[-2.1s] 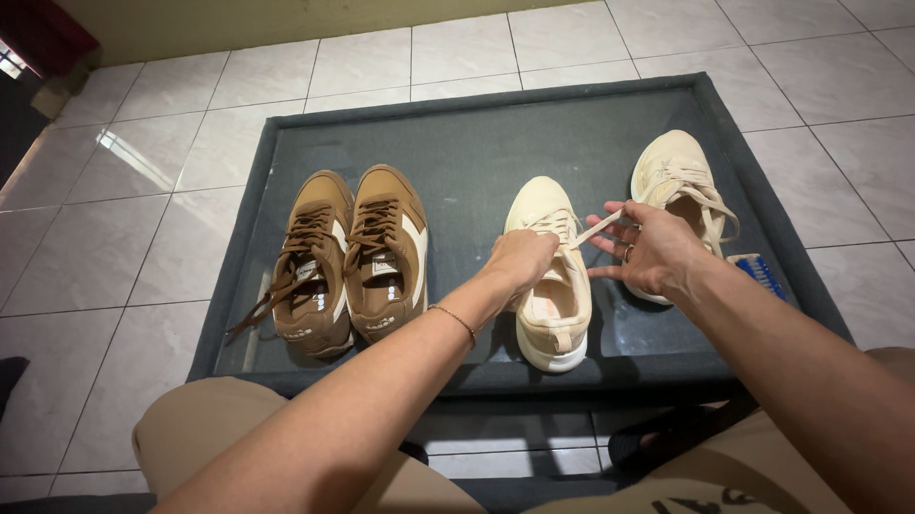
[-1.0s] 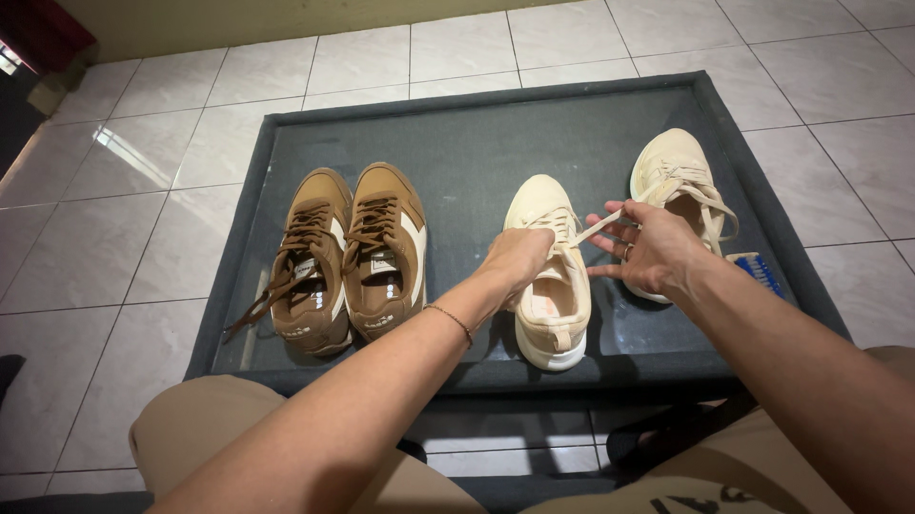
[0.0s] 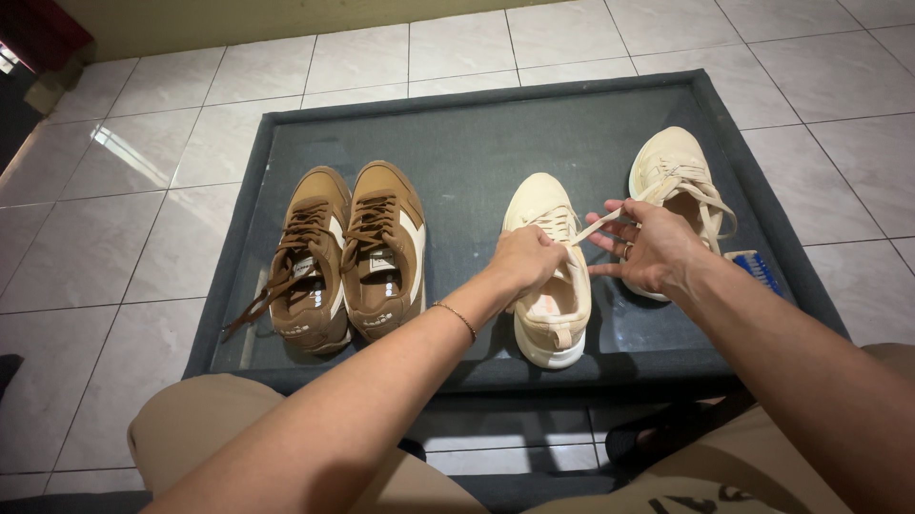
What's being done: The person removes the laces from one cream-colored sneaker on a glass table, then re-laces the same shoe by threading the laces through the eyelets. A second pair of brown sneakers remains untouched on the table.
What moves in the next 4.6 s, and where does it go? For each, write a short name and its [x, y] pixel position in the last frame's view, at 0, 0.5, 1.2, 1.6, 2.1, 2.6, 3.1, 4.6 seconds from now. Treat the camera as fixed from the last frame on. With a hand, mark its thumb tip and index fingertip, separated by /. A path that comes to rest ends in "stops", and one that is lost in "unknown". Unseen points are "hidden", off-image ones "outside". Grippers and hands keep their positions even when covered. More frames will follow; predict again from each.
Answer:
left hand: [559, 253]/[552, 259] [562, 252]/[552, 259] [559, 241]/[549, 254] [557, 240]/[549, 254] [554, 236]/[548, 253] [553, 234]/[548, 255] [549, 236]/[548, 265] [546, 238]/[552, 260]

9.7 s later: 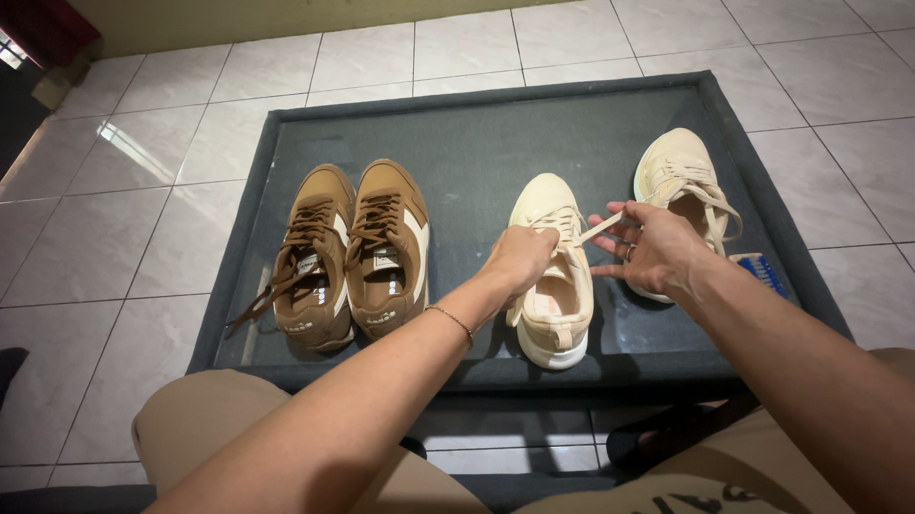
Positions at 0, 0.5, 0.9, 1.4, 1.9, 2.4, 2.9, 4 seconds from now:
left hand: [552, 236]/[554, 266] [547, 233]/[554, 261] [545, 234]/[557, 256] [553, 234]/[556, 262] [564, 250]/[564, 264] [562, 249]/[556, 261] [559, 243]/[553, 258] [555, 237]/[557, 257]

